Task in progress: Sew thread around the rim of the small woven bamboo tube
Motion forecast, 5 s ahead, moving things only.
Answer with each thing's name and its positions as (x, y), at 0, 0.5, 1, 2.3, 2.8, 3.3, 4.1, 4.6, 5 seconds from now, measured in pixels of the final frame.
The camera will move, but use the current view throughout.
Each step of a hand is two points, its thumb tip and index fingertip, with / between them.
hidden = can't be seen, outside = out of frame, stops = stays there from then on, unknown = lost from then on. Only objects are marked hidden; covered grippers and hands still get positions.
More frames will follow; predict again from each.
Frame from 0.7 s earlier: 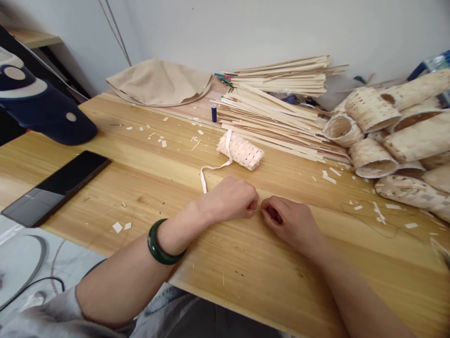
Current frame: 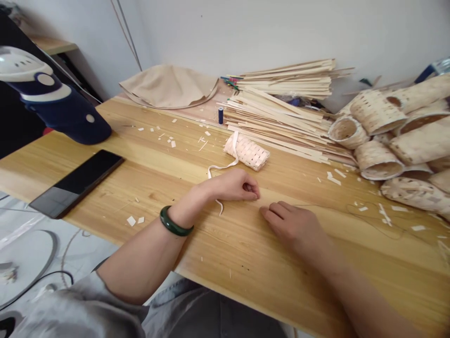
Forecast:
thin dark sewing thread: (330, 208) (330, 230) (342, 253) (357, 218) (364, 213) (361, 214) (352, 222) (357, 217) (359, 215)
small sewing needle: hidden hidden (250, 311) (274, 188) (280, 185) (280, 187) (275, 182) (272, 176) (278, 182)
left hand: (254, 198)/(256, 201) (254, 198)/(257, 200) (254, 199)/(257, 201) (271, 193)/(271, 197) (283, 186)/(280, 189) (281, 187)/(279, 187) (279, 180)/(276, 181) (274, 175)/(272, 175) (278, 185)/(280, 185)
right hand: (272, 214)/(263, 216) (278, 307)/(259, 281) (273, 326)/(257, 316) (284, 188)/(275, 191) (299, 182)/(285, 179) (296, 185)/(281, 182) (298, 184)/(289, 184) (285, 189)/(284, 193) (285, 189)/(284, 194)

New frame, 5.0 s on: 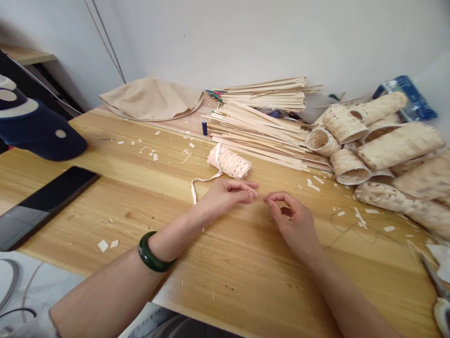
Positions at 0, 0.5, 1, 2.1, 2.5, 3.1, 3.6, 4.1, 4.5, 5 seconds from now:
small sewing needle: (259, 194) (259, 198) (258, 199) (268, 201) (269, 204) (264, 202) stops
left hand: (259, 197)/(261, 197) (259, 201)/(260, 201) (260, 199)/(262, 203) (269, 204)/(269, 206) (269, 206)/(269, 209) (263, 201)/(263, 203) (253, 187)/(258, 185) (265, 205)/(268, 205) stops
right hand: (267, 200)/(267, 204) (265, 202)/(265, 206) (268, 200)/(263, 197) (274, 198)/(277, 203) (274, 198)/(277, 204) (270, 199)/(272, 208) (270, 199)/(271, 207) (268, 203)/(269, 209) (275, 197)/(275, 204) (273, 202)/(271, 205)

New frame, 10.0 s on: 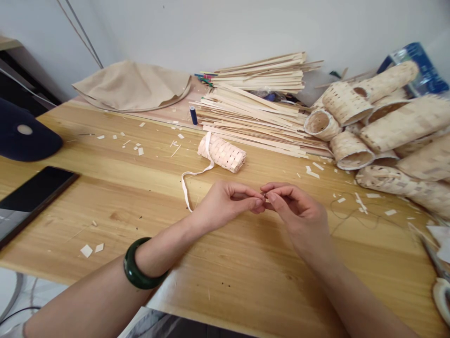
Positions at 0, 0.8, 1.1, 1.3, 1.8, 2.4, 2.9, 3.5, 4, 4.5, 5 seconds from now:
left hand: (265, 203)/(268, 203) (265, 203)/(268, 203) (265, 199)/(266, 198) (263, 197)/(261, 195) (266, 199)/(266, 199) (265, 201)/(267, 202) stops

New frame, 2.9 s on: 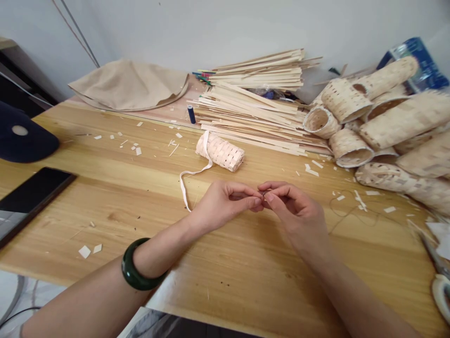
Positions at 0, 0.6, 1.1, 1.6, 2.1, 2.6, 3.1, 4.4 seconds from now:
small sewing needle: (263, 197) (263, 198) (264, 198) (263, 199) (264, 199) (263, 199) (264, 199) (257, 209)

